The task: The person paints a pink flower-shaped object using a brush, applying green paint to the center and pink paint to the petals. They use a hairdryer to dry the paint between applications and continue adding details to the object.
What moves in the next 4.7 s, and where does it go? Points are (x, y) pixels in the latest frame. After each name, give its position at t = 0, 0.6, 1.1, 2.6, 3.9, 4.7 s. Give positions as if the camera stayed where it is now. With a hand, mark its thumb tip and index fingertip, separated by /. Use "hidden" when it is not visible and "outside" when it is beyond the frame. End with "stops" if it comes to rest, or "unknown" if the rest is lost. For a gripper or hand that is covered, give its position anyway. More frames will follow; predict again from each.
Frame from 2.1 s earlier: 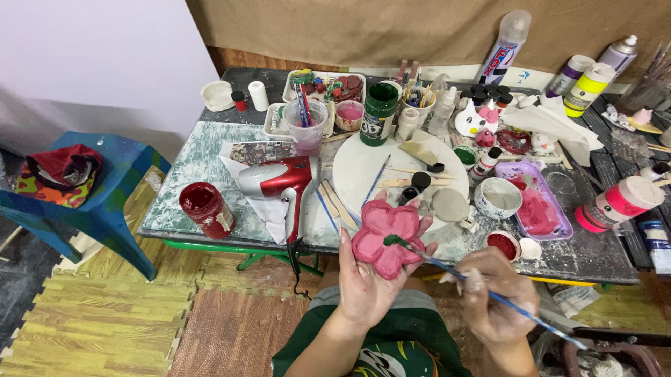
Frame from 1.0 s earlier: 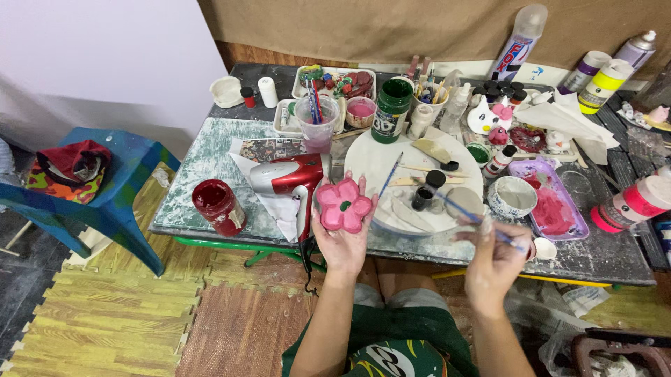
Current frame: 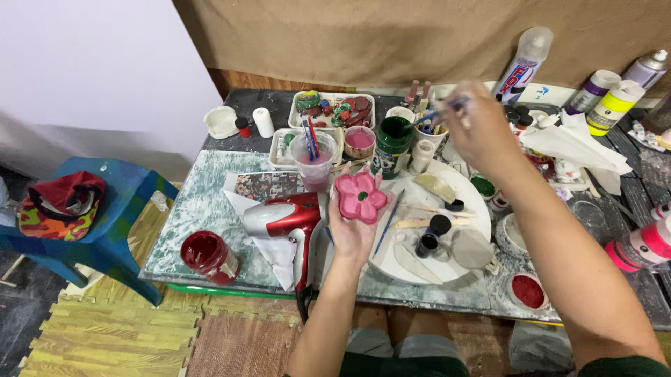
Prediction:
pink flower-shaped dish: (361, 197) (365, 203) (372, 211) (400, 271) (397, 262) (381, 244)
long blue paintbrush: (440, 113) (438, 100) (465, 115) (570, 264) (516, 244) (444, 173)
round white turntable: (428, 222) (427, 218) (421, 220) (440, 250) stops
left hand: (333, 192)/(348, 168) (340, 198)/(352, 175) (347, 209)/(360, 185) (371, 269)/(391, 227) (368, 256)/(387, 219) (356, 240)/(370, 212)
right hand: (441, 108)/(449, 108) (451, 80)/(460, 90) (472, 107)/(477, 113) (570, 260)/(576, 261) (552, 261)/(536, 253) (442, 171)/(443, 172)

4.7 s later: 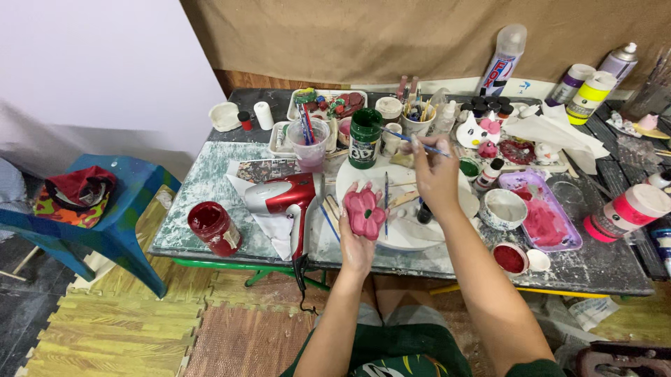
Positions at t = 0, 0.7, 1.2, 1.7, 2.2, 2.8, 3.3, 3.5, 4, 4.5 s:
pink flower-shaped dish: (365, 213) (385, 233) (399, 249) (401, 254) stops
long blue paintbrush: (417, 145) (493, 244) (532, 299) (505, 306) (508, 299) (507, 307) (508, 311) (513, 305) (511, 313) (510, 313)
left hand: (342, 208)/(355, 185) (355, 230)/(383, 197) (365, 245)/(398, 208) (373, 247)/(398, 209) (379, 252)/(404, 213) (381, 257)/(405, 214) (381, 263)/(409, 220) stops
right hand: (415, 143)/(416, 144) (531, 252)/(518, 237) (549, 298)/(561, 295) (514, 303)/(520, 298) (513, 295)/(526, 291) (510, 304)/(520, 294) (519, 308)/(528, 299) (520, 301)/(522, 302) (517, 308)/(534, 306) (516, 308)/(529, 303)

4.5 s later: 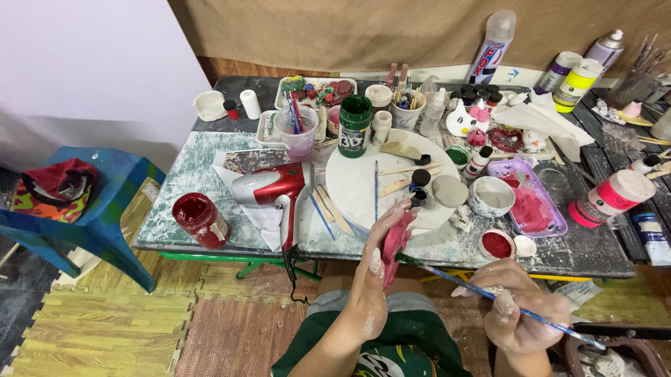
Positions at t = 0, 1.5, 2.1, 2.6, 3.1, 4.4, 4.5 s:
long blue paintbrush: (499, 301) (509, 305) (492, 307) (536, 302) (516, 273) (534, 292) (526, 300)
left hand: (374, 258)/(399, 212) (352, 260)/(394, 215) (339, 238)/(386, 206) (342, 228)/(389, 196) (358, 219)/(411, 205) (367, 216)/(424, 207) (362, 216)/(422, 205)
right hand: (505, 295)/(518, 290) (532, 311)/(529, 306) (497, 296)/(493, 305) (558, 306)/(572, 299) (517, 269)/(527, 263) (530, 287)/(542, 280) (517, 292)/(522, 291)

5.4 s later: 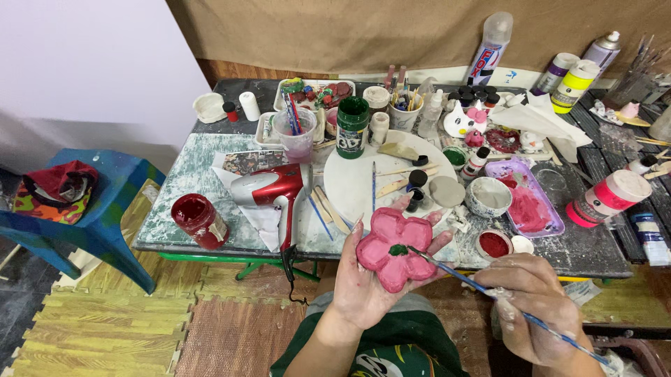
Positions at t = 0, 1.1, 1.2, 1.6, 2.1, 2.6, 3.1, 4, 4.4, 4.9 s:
long blue paintbrush: (501, 301) (501, 300) (498, 301) (497, 301) (492, 302) (488, 302) (500, 298) (496, 286) (502, 289) (492, 284)
right hand: (502, 297)/(505, 296) (500, 301)/(497, 299) (491, 295)/(490, 301) (496, 303)/(489, 302) (488, 293)/(506, 294) (488, 294)/(504, 294) (500, 296)/(506, 292) (495, 278)/(508, 278) (502, 277)/(499, 295) (493, 276)/(503, 279)

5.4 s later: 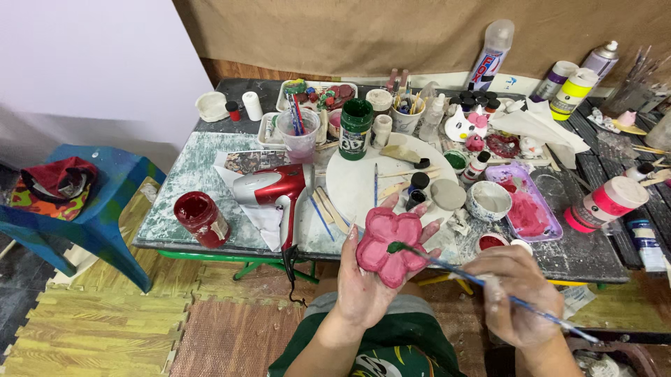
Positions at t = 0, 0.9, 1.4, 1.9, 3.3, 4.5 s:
pink flower-shaped dish: (392, 246) (390, 245) (364, 221) (337, 216) (327, 221) (305, 211)
long blue paintbrush: (493, 289) (513, 295) (539, 248) (471, 231) (395, 164) (289, 115)
left hand: (354, 223)/(397, 195) (351, 223)/(394, 195) (327, 215)/(355, 179) (304, 212)/(323, 181) (291, 222)/(308, 192) (271, 211)/(288, 183)
right hand: (492, 275)/(502, 283) (514, 284)/(516, 292) (563, 263)/(557, 268) (493, 244)/(496, 244) (390, 166)/(397, 166) (293, 125)/(297, 123)

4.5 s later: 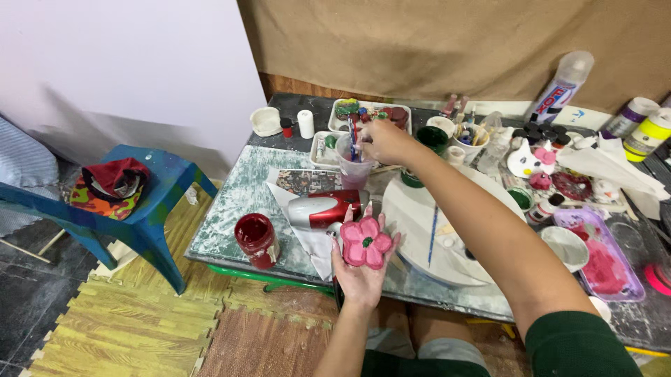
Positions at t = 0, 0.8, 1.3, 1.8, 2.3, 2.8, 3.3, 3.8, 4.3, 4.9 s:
pink flower-shaped dish: (366, 242) (367, 240) (253, 267) (294, 267) (330, 257) (419, 246) (421, 239) (422, 251) (424, 256) (428, 262)
red and silver hairdryer: (329, 212) (329, 212) (332, 208) (333, 205) (482, 177) outside (540, 254) (507, 255) (521, 261) (520, 270)
left hand: (332, 239)/(350, 209) (334, 235)/(352, 204) (208, 288)/(217, 237) (247, 279)/(265, 231) (285, 265)/(302, 221) (384, 237)/(404, 203) (396, 229)/(412, 198) (405, 245)/(420, 209) (408, 247)/(426, 214) (414, 249)/(434, 222)
right hand: (357, 148)/(360, 145) (367, 131)/(385, 107) (331, 236)/(353, 229) (341, 235)/(368, 219) (462, 236)/(441, 200) (622, 318)/(576, 287) (536, 301)/(575, 280) (517, 294)/(550, 284) (528, 304)/(555, 289) (536, 314)/(560, 300)

